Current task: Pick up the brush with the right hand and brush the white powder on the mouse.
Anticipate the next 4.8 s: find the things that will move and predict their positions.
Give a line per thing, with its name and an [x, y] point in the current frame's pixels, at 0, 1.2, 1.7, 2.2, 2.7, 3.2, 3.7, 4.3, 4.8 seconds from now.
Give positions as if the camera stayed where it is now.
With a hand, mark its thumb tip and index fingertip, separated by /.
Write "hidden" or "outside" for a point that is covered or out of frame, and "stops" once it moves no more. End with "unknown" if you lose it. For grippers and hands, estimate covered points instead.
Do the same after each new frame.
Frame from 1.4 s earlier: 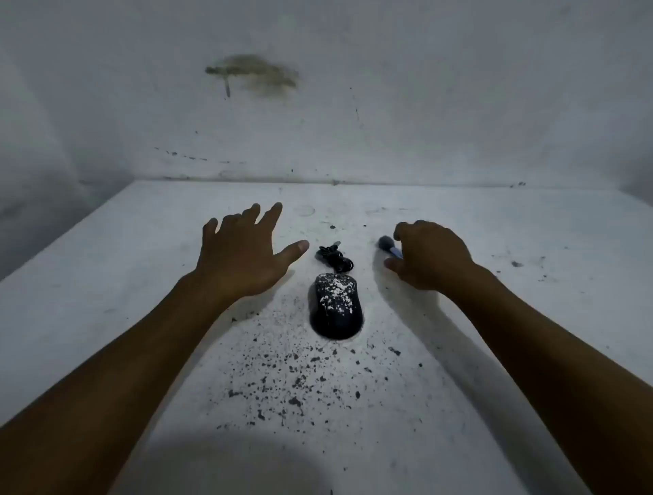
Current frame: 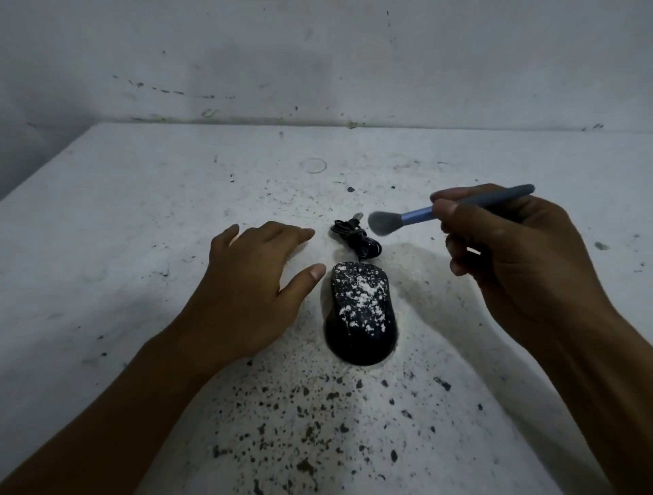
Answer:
blue-handled makeup brush: [449, 208] [415, 227] [429, 219] [421, 241] [429, 219] [397, 219] [367, 242] [376, 228] [374, 227]
left hand: [320, 262]/[316, 229] [325, 264]/[315, 231] [321, 262]/[314, 230] [325, 265]/[317, 232] [320, 261]/[315, 230] [315, 258]/[313, 226] [312, 256]/[312, 226] stops
right hand: [438, 208]/[433, 205] [416, 201]/[413, 219] [430, 193]/[429, 213] [415, 212]/[418, 235] [430, 194]/[427, 213] [385, 211]/[390, 219] [359, 229]/[363, 236] [365, 210]/[369, 223] [368, 215]/[367, 226]

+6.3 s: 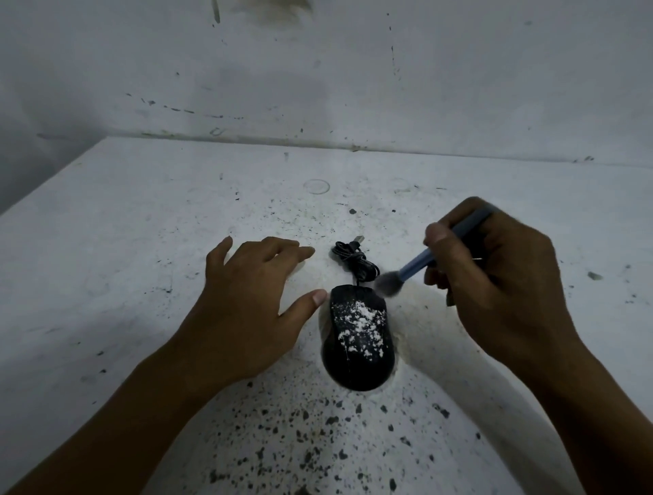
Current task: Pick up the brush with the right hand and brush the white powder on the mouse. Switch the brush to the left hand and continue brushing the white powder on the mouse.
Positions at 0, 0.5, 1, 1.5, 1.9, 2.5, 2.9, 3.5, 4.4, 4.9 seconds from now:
blue-handled makeup brush: [433, 251] [426, 280] [440, 267] [424, 275] [415, 248] [407, 256] [323, 228] [327, 258] [322, 250] [328, 252]
left hand: [325, 289]/[317, 247] [322, 287]/[316, 247] [323, 287]/[317, 248] [321, 284]/[317, 246] [314, 270]/[316, 239] [403, 261]/[402, 235] [337, 239]/[338, 219] [333, 244]/[335, 250] [332, 238]/[332, 243] [340, 244]/[337, 249]
right hand: [434, 222]/[430, 246] [417, 248]/[422, 275] [431, 241]/[429, 265] [413, 246]/[421, 271] [400, 238]/[405, 248] [393, 254]/[410, 252] [413, 248]/[418, 228] [402, 259]/[409, 244] [405, 257]/[416, 240] [404, 260]/[414, 241]

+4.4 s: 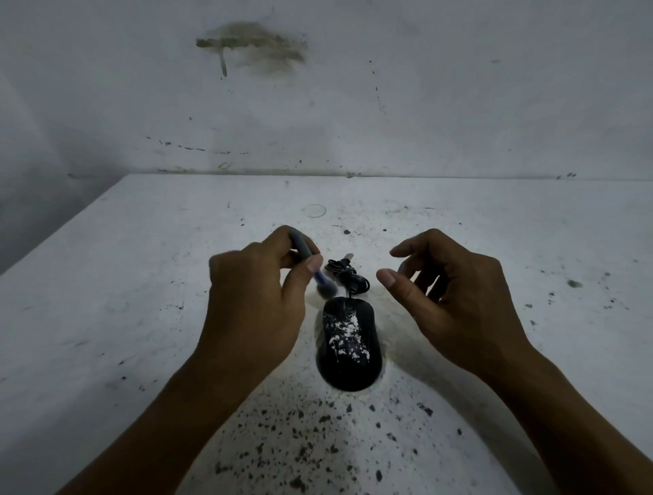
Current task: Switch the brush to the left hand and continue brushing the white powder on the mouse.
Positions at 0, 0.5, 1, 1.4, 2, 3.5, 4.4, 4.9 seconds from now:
blue-handled makeup brush: [311, 264] [317, 267] [306, 283] [282, 284] [297, 300] [311, 345] [311, 277] [307, 266]
left hand: [319, 253]/[319, 258] [327, 259]/[325, 263] [304, 264]/[306, 270] [295, 271]/[292, 274] [305, 280]/[308, 288] [327, 337]/[330, 338] [328, 270]/[323, 270] [315, 256]/[316, 255]

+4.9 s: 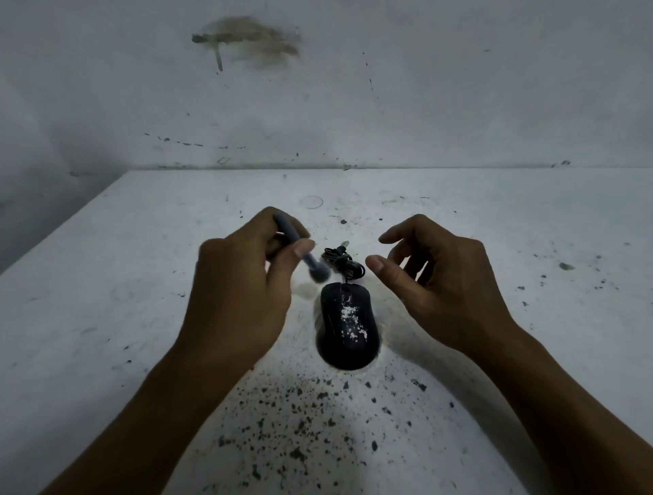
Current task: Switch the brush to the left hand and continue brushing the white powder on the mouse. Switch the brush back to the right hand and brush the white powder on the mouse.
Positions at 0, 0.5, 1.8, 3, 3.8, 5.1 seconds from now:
blue-handled makeup brush: [302, 248] [338, 244] [371, 264] [389, 275] [384, 253] [363, 257]
left hand: [309, 238]/[310, 237] [351, 244]/[344, 230] [302, 277]/[311, 262] [301, 275]/[311, 262] [296, 274]/[306, 261] [329, 292]/[323, 270]
right hand: [370, 254]/[381, 239] [343, 262]/[355, 235] [353, 256]/[361, 271] [366, 266]/[373, 282] [367, 246]/[371, 261] [349, 251]/[352, 262]

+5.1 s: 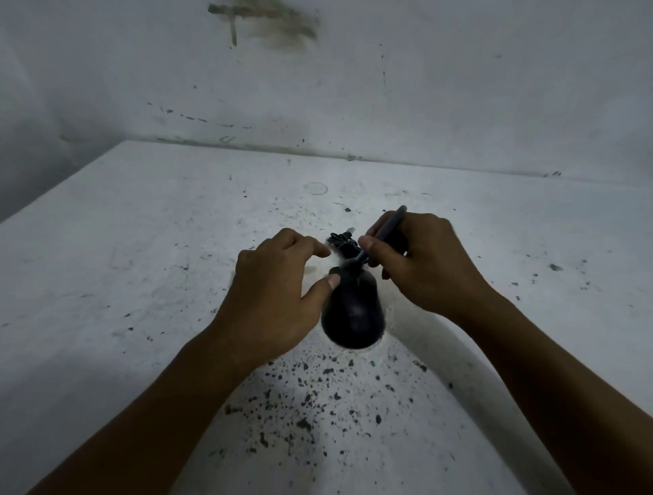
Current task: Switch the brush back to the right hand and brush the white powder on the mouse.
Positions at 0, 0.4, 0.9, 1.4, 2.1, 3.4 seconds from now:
blue-handled makeup brush: [374, 241] [393, 242] [391, 225] [390, 259] [418, 298] [431, 262]
left hand: [341, 272]/[334, 251] [342, 273]/[332, 249] [343, 274]/[330, 248] [343, 274]/[328, 248] [344, 273]/[328, 253] [317, 259]/[315, 246]
right hand: [362, 234]/[363, 245] [381, 239]/[382, 252] [377, 219]/[381, 229] [376, 253]/[376, 264] [400, 291]/[394, 307] [426, 255]/[420, 263]

